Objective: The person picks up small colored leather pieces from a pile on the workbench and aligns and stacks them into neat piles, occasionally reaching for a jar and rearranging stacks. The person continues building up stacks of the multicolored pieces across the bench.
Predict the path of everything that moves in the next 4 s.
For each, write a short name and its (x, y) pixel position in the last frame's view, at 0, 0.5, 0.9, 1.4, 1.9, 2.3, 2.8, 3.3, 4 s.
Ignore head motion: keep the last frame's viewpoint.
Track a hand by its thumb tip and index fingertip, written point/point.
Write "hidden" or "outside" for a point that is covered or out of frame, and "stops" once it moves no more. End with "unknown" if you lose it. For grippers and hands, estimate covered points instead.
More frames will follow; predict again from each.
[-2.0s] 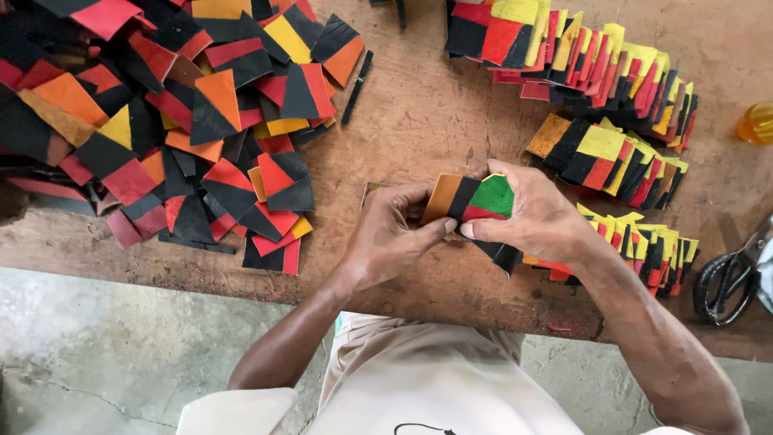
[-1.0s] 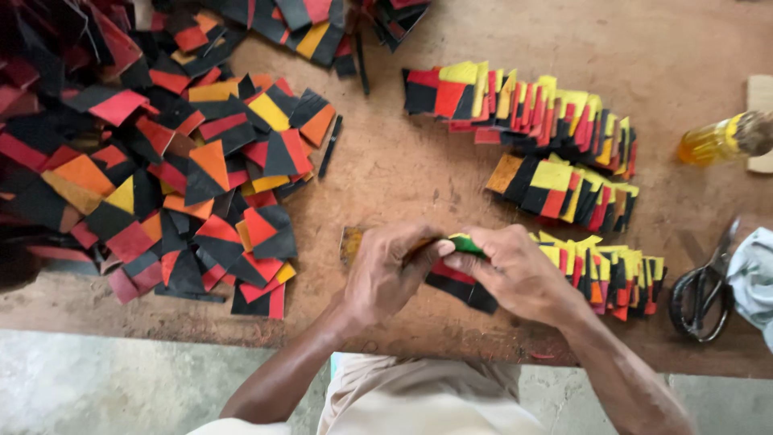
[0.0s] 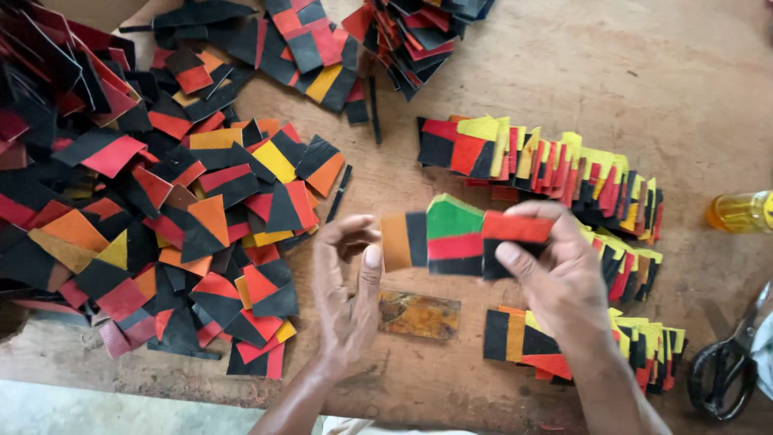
patchwork leather strip with green peak and red band: (455, 239) (413, 212) (405, 219) (410, 192) stops
patchwork leather piece with tan stripe and orange triangle: (529, 340) (529, 340) (529, 340) (529, 340) (529, 340) (520, 337) (515, 347) (528, 335) (465, 326)
small red and black leather piece: hidden hidden hidden hidden hidden (543, 330) (543, 330) (524, 322) (498, 311)
left hand: (376, 250)/(364, 224) (397, 347)/(400, 293) (401, 349)/(408, 297) (399, 295)/(397, 243) (493, 336)/(527, 298) (498, 342)/(519, 329) (495, 349)/(533, 314) (516, 347)/(540, 308) (483, 320)/(486, 294)
right hand: (503, 251)/(512, 219) (435, 277)/(423, 232) (431, 266)/(412, 235) (594, 313)/(584, 292) (590, 335)/(586, 306) (587, 331)/(581, 300) (579, 332)/(580, 301) (578, 340)/(581, 309) (565, 343)/(577, 308)

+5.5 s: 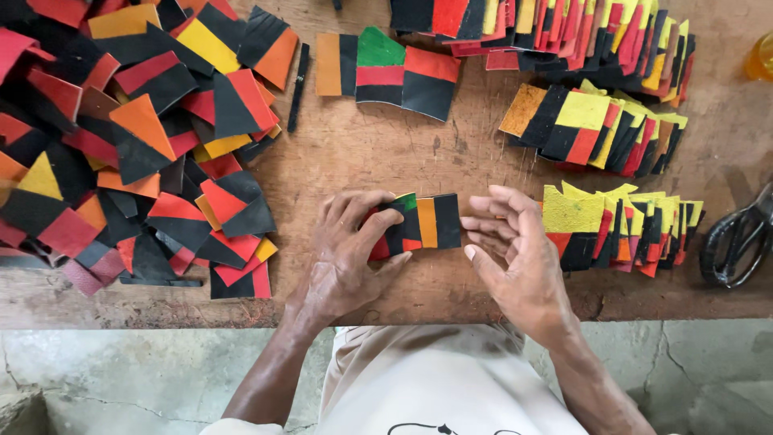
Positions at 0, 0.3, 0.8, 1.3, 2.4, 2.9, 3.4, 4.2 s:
small red and black leather piece: (379, 245) (375, 238) (377, 239) (378, 237) (343, 218) (361, 230) (369, 230) (372, 230)
left hand: (402, 260)/(397, 218) (402, 255)/(393, 215) (404, 256)/(399, 218) (410, 261)/(397, 208) (341, 246)/(328, 217) (370, 269)/(337, 195) (383, 267)/(350, 192) (383, 282)/(332, 195)
right hand: (469, 251)/(493, 193) (473, 255)/(494, 198) (473, 255)/(491, 201) (431, 236)/(427, 189) (425, 243)/(409, 201) (422, 241)/(416, 196) (420, 242)/(402, 200) (424, 239)/(406, 197)

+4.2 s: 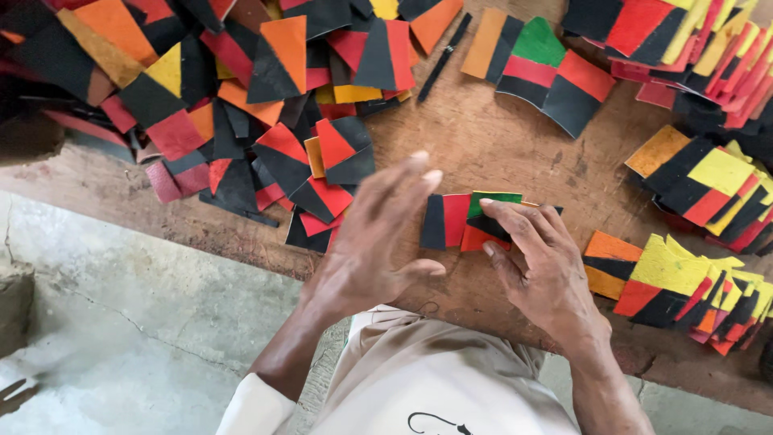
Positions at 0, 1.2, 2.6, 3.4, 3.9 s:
patchwork leather piece with tan stripe and orange triangle: (499, 221) (500, 220) (502, 217) (509, 224) (521, 239)
small red and black leather piece: (444, 221) (444, 221) (449, 206) (456, 209) (474, 214)
left hand: (440, 276)/(429, 176) (360, 194)/(348, 161) (462, 214)/(459, 187) (480, 209)/(481, 178) (483, 219)/(492, 172)
right hand: (487, 245)/(489, 200) (484, 247)/(476, 218) (489, 210)/(497, 191) (501, 209)/(506, 198) (508, 244)/(522, 226)

